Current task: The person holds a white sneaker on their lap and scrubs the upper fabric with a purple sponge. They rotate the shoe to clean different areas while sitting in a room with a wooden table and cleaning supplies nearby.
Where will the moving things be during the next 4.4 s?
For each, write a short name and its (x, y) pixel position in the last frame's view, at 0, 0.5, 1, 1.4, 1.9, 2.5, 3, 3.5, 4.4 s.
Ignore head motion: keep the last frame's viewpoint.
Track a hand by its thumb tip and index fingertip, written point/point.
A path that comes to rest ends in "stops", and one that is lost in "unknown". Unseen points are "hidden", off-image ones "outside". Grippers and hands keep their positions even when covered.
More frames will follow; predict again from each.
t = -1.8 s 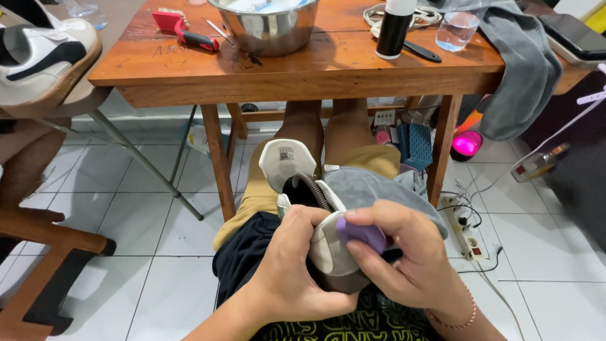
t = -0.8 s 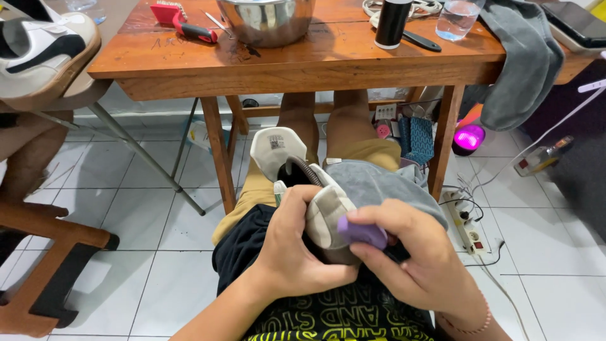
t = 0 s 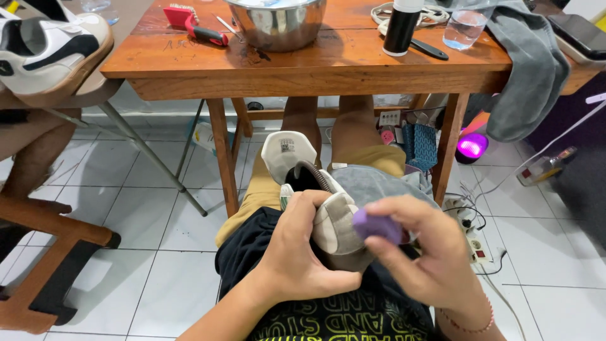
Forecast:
white sneaker with green stripes: (316, 197) (314, 199) (318, 203) (316, 204) (313, 204) (320, 204) (319, 202) (323, 207) (325, 211)
purple sponge: (377, 226) (366, 224) (367, 202) (369, 209) (373, 235) (363, 215) (369, 236) (363, 245) (375, 201)
left hand: (358, 263)/(337, 210) (356, 267)/(336, 213) (356, 271)/(338, 217) (356, 270)/(335, 218) (353, 270)/(330, 219) (360, 276)/(348, 218) (360, 277)/(343, 223) (360, 285)/(353, 231) (348, 294)/(347, 242)
right hand: (370, 235)/(371, 203) (358, 232)/(360, 208) (362, 218)/(365, 191) (361, 225)/(364, 198) (368, 242)/(369, 218) (356, 229)/(358, 203) (354, 244)/(352, 217) (368, 253)/(357, 228) (388, 218)/(366, 194)

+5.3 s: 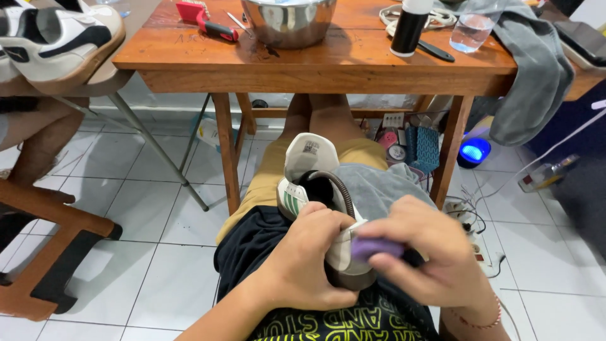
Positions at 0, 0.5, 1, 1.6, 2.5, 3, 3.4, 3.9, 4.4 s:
white sneaker with green stripes: (325, 206) (322, 203) (323, 199) stops
purple sponge: (376, 249) (364, 248) (374, 228) (353, 252) (374, 246) (370, 242) (355, 257) (349, 255) (353, 236)
left hand: (356, 285)/(354, 240) (351, 282)/(349, 231) (352, 276)/(352, 222) (355, 268)/(353, 215) (357, 267)/(351, 214) (357, 270)/(352, 214) (357, 273)/(352, 216) (357, 270)/(352, 218) (356, 267)/(351, 213)
right hand: (377, 250)/(363, 225) (363, 255)/(349, 230) (368, 240)/(359, 219) (358, 260)/(345, 240) (372, 252)/(362, 236) (372, 252)/(357, 226) (361, 261)/(347, 239) (354, 260)/(340, 243) (358, 248)/(349, 230)

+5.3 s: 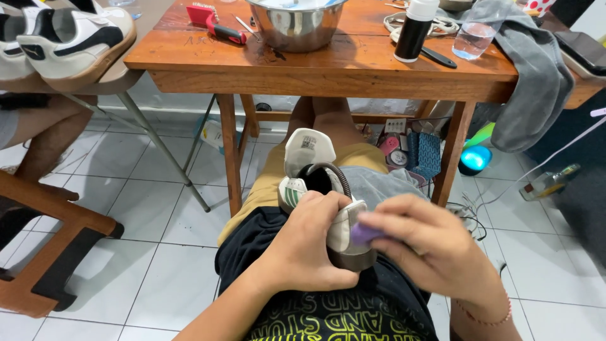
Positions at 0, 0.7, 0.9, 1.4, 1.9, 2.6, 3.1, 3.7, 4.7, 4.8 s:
purple sponge: (368, 233) (383, 226) (379, 206) (384, 209) (377, 233) (378, 226) (372, 218) (378, 216) (365, 205) (370, 218)
right hand: (378, 238)/(365, 210) (393, 229)/(378, 211) (387, 216)/(376, 197) (393, 214)/(379, 199) (378, 237)/(376, 216) (381, 224)/(376, 201) (375, 222)/(370, 199) (379, 215)/(377, 194) (360, 212)/(363, 191) (359, 223)/(363, 204)

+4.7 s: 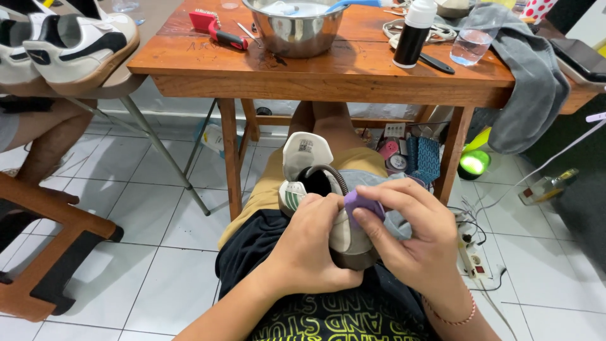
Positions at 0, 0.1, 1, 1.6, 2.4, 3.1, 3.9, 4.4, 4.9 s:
purple sponge: (364, 207) (368, 219) (372, 230) (365, 222) (371, 224) (366, 222) (370, 226) (363, 214) (363, 197)
left hand: (358, 267)/(354, 218) (356, 268)/(350, 215) (350, 260)/(334, 213) (347, 265)/(335, 220) (345, 265)/(331, 218) (344, 263)/(333, 218) (345, 267)/(333, 220) (346, 267)/(336, 221) (349, 268)/(341, 223)
right hand: (358, 213)/(361, 193) (357, 224)/(361, 205) (376, 232)/(364, 208) (371, 226)/(363, 209) (372, 228)/(367, 212) (369, 227)/(364, 209) (372, 226)/(365, 210) (369, 215)/(361, 199) (368, 198)/(364, 181)

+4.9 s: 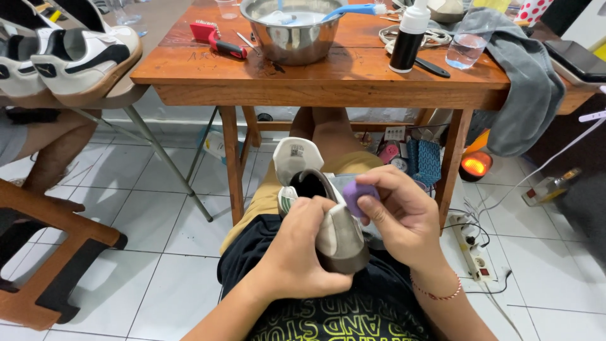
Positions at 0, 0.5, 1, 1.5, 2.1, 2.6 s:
white sneaker with green stripes: (317, 204) (318, 205) (318, 202) (356, 182) (500, 125) (533, 130)
purple sponge: (360, 198) (363, 207) (370, 232) (473, 231) outside outside
left hand: (348, 269)/(338, 224) (348, 270)/(338, 226) (355, 269)/(344, 224) (430, 263)/(418, 195) (575, 212)/(590, 148) (591, 212)/(595, 155)
right hand: (364, 199)/(360, 183) (366, 210)/(361, 193) (370, 236)/(367, 204) (451, 247)/(488, 219) outside outside

